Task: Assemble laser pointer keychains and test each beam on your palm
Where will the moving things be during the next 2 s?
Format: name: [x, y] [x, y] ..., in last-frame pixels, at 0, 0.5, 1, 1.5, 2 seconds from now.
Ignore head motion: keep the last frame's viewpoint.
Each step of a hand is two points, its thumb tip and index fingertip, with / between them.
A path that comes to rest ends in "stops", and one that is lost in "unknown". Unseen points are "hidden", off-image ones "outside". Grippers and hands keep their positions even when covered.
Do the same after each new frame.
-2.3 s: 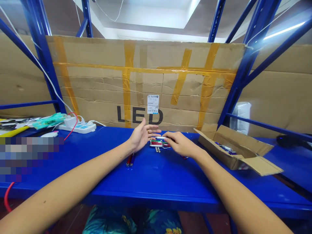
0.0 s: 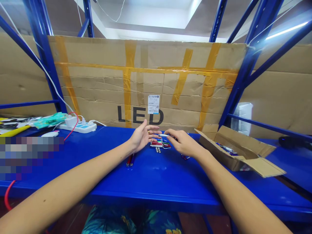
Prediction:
left hand: [146, 119]/[159, 128] [146, 118]/[159, 128] [146, 118]/[159, 127] [155, 124]/[159, 128] [148, 119]/[159, 127]

